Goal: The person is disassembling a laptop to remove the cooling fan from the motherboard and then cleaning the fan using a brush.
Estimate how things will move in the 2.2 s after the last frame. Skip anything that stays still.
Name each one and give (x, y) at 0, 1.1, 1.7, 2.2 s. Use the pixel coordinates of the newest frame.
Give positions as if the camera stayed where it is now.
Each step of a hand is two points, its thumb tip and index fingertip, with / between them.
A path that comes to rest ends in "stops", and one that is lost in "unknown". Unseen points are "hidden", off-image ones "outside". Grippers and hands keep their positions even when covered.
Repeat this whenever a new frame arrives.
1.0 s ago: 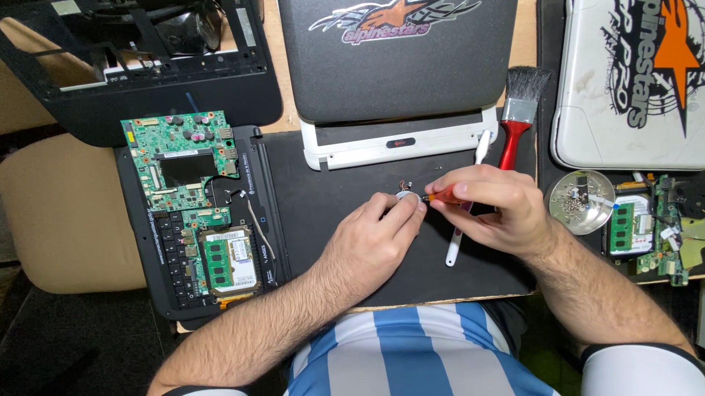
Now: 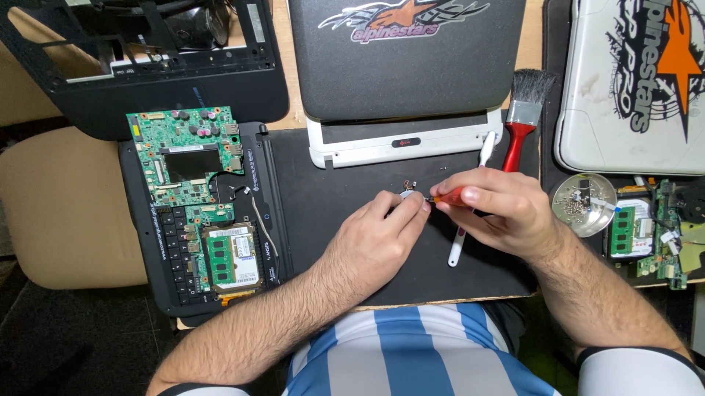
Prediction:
orange-handled screwdriver: (449, 197) (497, 145) (478, 148) (474, 149)
left hand: (420, 219)/(420, 210) (406, 212)/(425, 200) (420, 218)/(424, 205) (424, 223)/(422, 204)
right hand: (438, 203)/(457, 193) (484, 155)/(529, 123) (470, 156)/(501, 122) (465, 159)/(492, 127)

